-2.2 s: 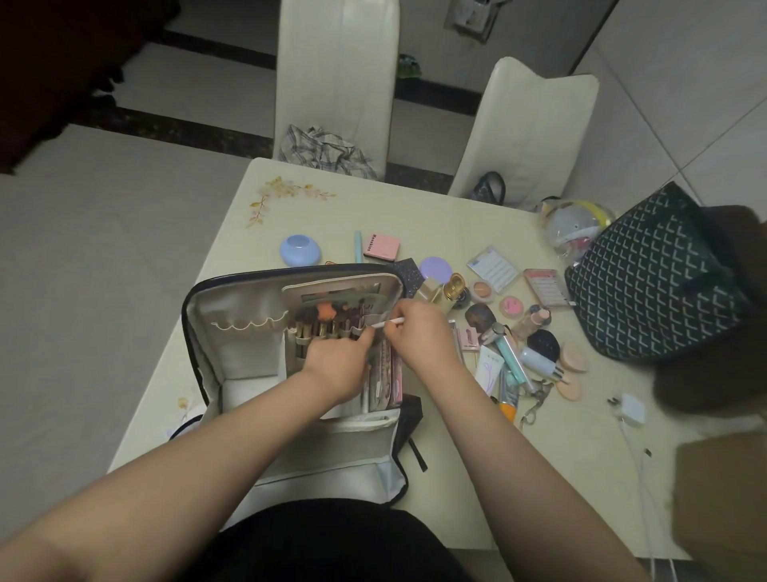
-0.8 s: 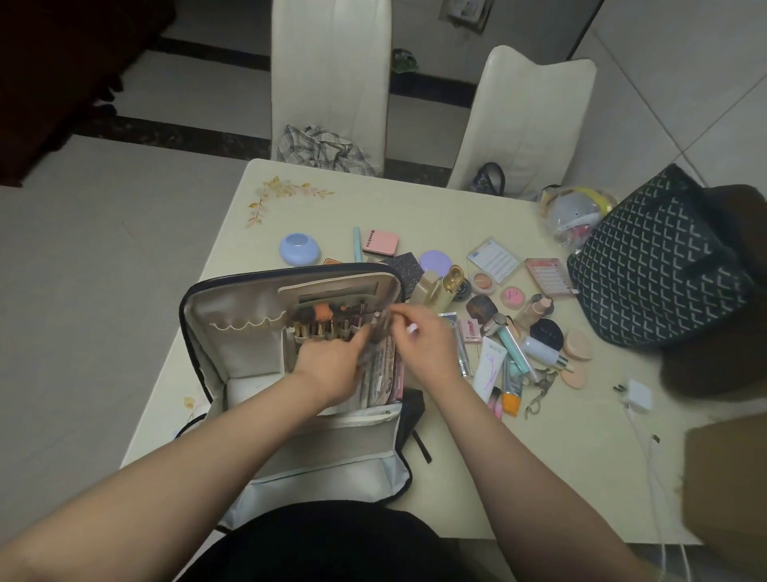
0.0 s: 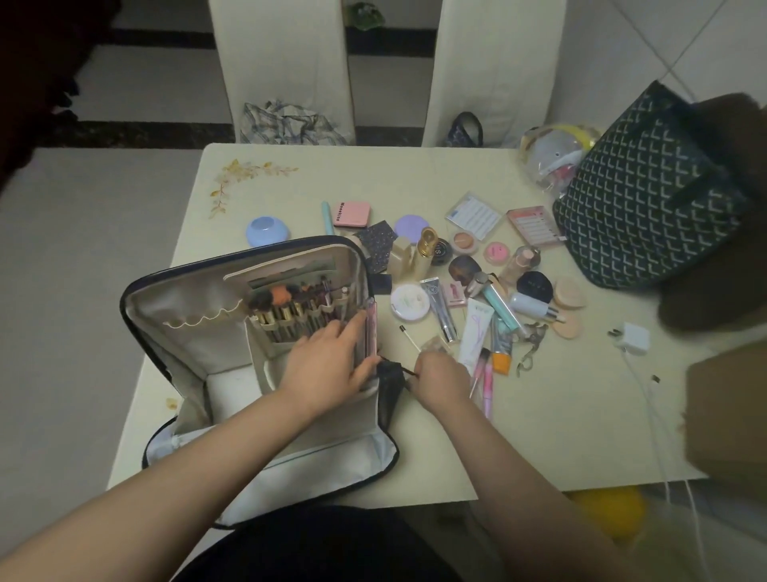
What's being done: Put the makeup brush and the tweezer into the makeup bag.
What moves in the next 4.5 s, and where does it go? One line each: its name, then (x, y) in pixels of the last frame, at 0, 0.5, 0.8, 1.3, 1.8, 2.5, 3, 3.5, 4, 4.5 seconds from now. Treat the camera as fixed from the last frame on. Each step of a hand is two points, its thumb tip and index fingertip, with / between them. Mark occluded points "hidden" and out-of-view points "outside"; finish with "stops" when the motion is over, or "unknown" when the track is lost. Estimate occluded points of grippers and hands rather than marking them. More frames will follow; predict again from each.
black makeup brush: (405, 371) (423, 328) (392, 306) (352, 270) (338, 293) (327, 305) hidden hidden hidden hidden
white makeup brush with dark tip: (412, 341) (412, 341) (412, 341) (412, 341) hidden hidden (411, 340) (415, 347) (433, 326) (389, 307)
left hand: (379, 350)/(364, 300) (387, 328)/(377, 335) (366, 335)/(365, 338) (347, 317)/(338, 287) (342, 317)/(340, 291) (350, 326)/(345, 290) (373, 346)/(370, 316) (372, 352)/(370, 323) (394, 347)/(408, 313) (363, 318)/(361, 306)
right hand: (412, 374)/(419, 371) (413, 334)/(411, 321) (396, 307)/(393, 297) (368, 257)/(367, 259) (345, 286)/(350, 291) (362, 281)/(357, 285) (426, 348)/(428, 346) (435, 374)/(428, 350) (448, 345)/(436, 329) (427, 298)/(421, 296)

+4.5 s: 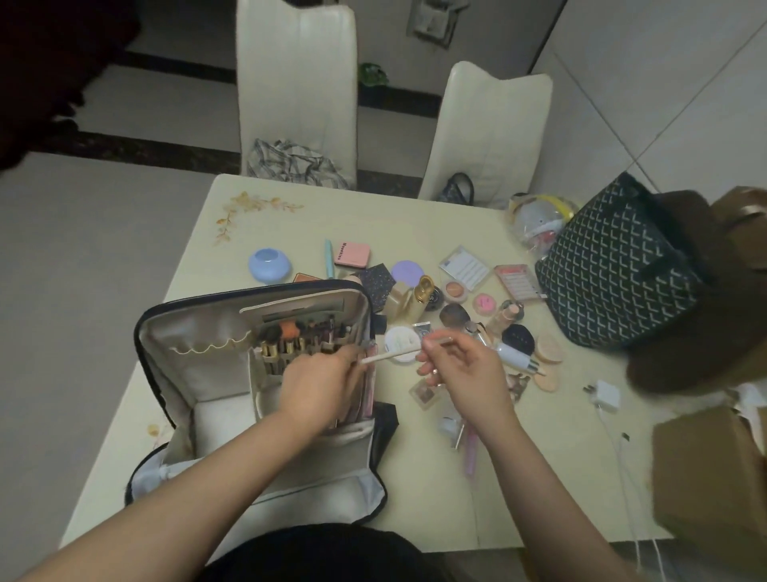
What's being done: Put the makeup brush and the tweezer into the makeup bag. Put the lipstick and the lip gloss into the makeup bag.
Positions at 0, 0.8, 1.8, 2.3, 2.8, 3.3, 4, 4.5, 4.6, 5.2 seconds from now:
white makeup brush with dark tip: (398, 352) (348, 319) (338, 321) (335, 334) hidden hidden hidden hidden hidden hidden
pink lip gloss tube: (471, 451) (471, 451) (471, 451) (471, 451) (471, 451) (471, 451) (518, 408) (463, 374) (429, 366) (99, 353)
left hand: (365, 358)/(362, 345) (332, 350)/(339, 324) (332, 354)/(344, 320) (332, 367)/(345, 331) (377, 404)/(368, 361) (383, 433)/(369, 410) (397, 434)/(382, 406) (378, 421)/(371, 380) (370, 419)/(363, 379) (153, 378)/(159, 346)
right hand: (428, 344)/(424, 342) (359, 310)/(360, 313) (358, 318)/(348, 305) (359, 337)/(341, 316) (433, 398)/(429, 385) (473, 454)/(485, 448) (484, 418)/(481, 425) (431, 378)/(428, 365) (409, 362)/(407, 354) (209, 344)/(199, 341)

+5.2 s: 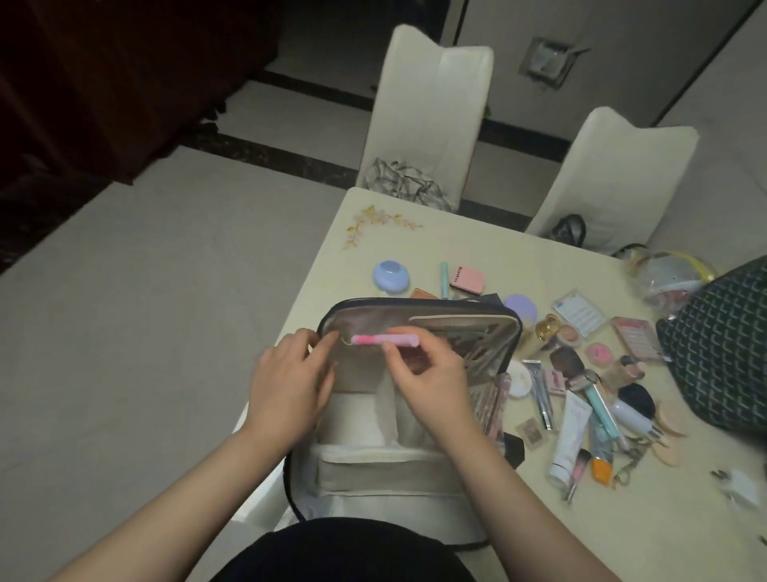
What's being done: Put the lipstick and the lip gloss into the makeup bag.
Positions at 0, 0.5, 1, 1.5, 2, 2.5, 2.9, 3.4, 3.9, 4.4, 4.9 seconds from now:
black makeup bag with beige lining: (401, 414) (403, 415) (404, 416) (401, 416) (399, 415) (397, 416) (396, 416) (392, 416) (394, 413) (375, 410) (374, 415)
pink lip gloss tube: (385, 340) (358, 322) (352, 313) (359, 322) (352, 321) (350, 322) (352, 326) (357, 330) (346, 338) stops
left hand: (328, 363)/(331, 335) (316, 370)/(331, 355) (327, 359)/(338, 347) (323, 355)/(337, 340) (330, 343)/(339, 341) (338, 336)/(338, 347) (340, 339)/(335, 351) (353, 348)/(348, 353) (426, 402)/(419, 401) (534, 446)/(512, 413) (598, 435)/(580, 383)
right hand: (387, 344)/(383, 340) (368, 325)/(360, 328) (352, 310)/(361, 318) (363, 325)/(360, 327) (346, 325)/(355, 331) (349, 316)/(356, 323) (352, 321)/(357, 329) (359, 327)/(361, 323) (553, 390)/(544, 389) (573, 403)/(567, 402) (692, 376)/(687, 373)

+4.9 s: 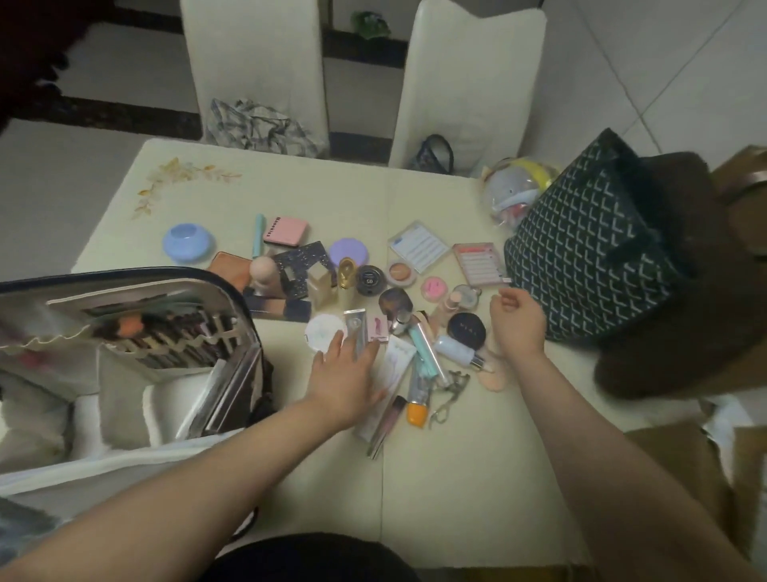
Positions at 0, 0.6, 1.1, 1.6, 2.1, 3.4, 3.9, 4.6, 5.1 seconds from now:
black makeup bag with beige lining: (114, 414) (114, 414) (114, 414) (114, 414) (114, 414) (151, 401) (148, 400) (138, 408) (134, 414)
pink false eyelash case: (481, 264) (477, 259) (474, 254) (343, 351) (256, 365) (241, 381) (250, 370) (251, 360) (260, 357)
left hand: (387, 383)/(376, 329) (411, 375)/(405, 324) (401, 381)/(399, 335) (312, 334)/(327, 341) (172, 363)/(196, 365) (213, 379)/(228, 378) (224, 369)/(237, 388) (235, 370)/(205, 339) (244, 377)/(216, 337)
right hand: (497, 299)/(498, 296) (462, 269)/(488, 250) (491, 266)/(480, 246) (383, 374)/(338, 333) (259, 351)/(262, 302) (207, 398)/(243, 332) (216, 391)/(237, 328) (335, 288)/(347, 249) (349, 279)/(349, 254)

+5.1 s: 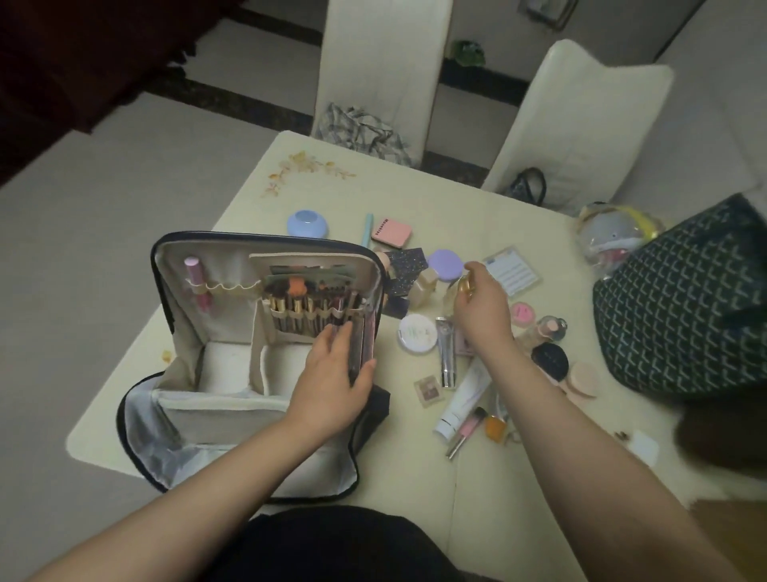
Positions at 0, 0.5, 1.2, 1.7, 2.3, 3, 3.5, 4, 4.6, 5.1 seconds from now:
black makeup bag with beige lining: (261, 366) (267, 362) (282, 363) (276, 364) (276, 359) (264, 363) (269, 359) (282, 365) (281, 363) (256, 357)
pink false eyelash case: (357, 342) (342, 359) (342, 359) (342, 359) (301, 344) (330, 341) (298, 367) stops
cream bottle with gold cap: (459, 290) (333, 304) (269, 336) stops
beige rectangular foundation bottle: (422, 288) (422, 288) (422, 288) (422, 288) (420, 290) (434, 301) (332, 334) (284, 348) (282, 360) (265, 359)
left hand: (371, 355)/(348, 314) (296, 359)/(297, 346) (249, 364)/(259, 351) (272, 391)/(281, 352) (297, 396)/(289, 382) (343, 374)/(339, 344) (297, 393)/(291, 378) (240, 389)/(246, 369) (233, 408)/(254, 366) (351, 394)/(358, 340)
right hand: (466, 288)/(467, 266) (357, 315)/(348, 253) (275, 337)/(264, 325) (369, 308)/(368, 309) (429, 295)/(421, 267) (459, 302)/(446, 291) (353, 330)/(346, 314) (272, 341)/(285, 338) (278, 355)/(285, 348) (465, 356)/(470, 345)

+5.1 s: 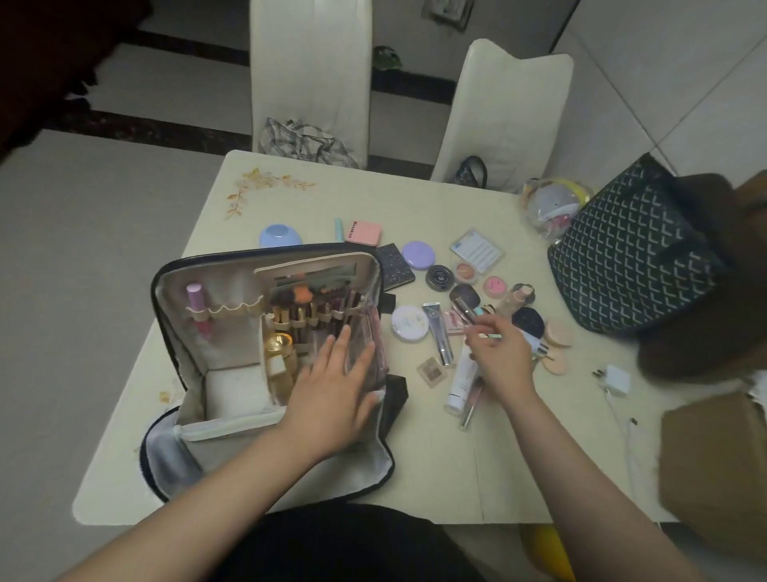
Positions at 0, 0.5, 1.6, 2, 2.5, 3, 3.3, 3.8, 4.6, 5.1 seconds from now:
pink false eyelash case: (333, 366) (333, 366) (333, 366) hidden hidden hidden (339, 347) (347, 348) (349, 353) (343, 360)
small bottle with pink cap: (514, 301) (516, 301) (339, 346) (287, 374) (291, 389) hidden hidden hidden hidden hidden
long dark cosmetic box: (387, 304) (387, 304) (387, 304) (387, 304) (387, 304) (387, 304) (387, 304) (387, 304) (386, 293) (426, 281)
left hand: (375, 386)/(369, 335) (409, 382)/(389, 328) (266, 395)/(267, 377) (253, 398)/(259, 379) (270, 412)/(269, 395) (292, 378)/(293, 374) (330, 390)/(318, 400) (351, 381)/(338, 391) (350, 374)/(339, 371) (326, 399)/(325, 377)
right hand: (466, 329)/(469, 318) (518, 302)/(528, 281) (341, 345)/(345, 333) (275, 377)/(278, 366) (289, 384)/(285, 377) (326, 379)/(330, 372) (349, 379)/(342, 375) (400, 311)/(400, 298) (377, 299)/(380, 289) (414, 296)/(420, 276)

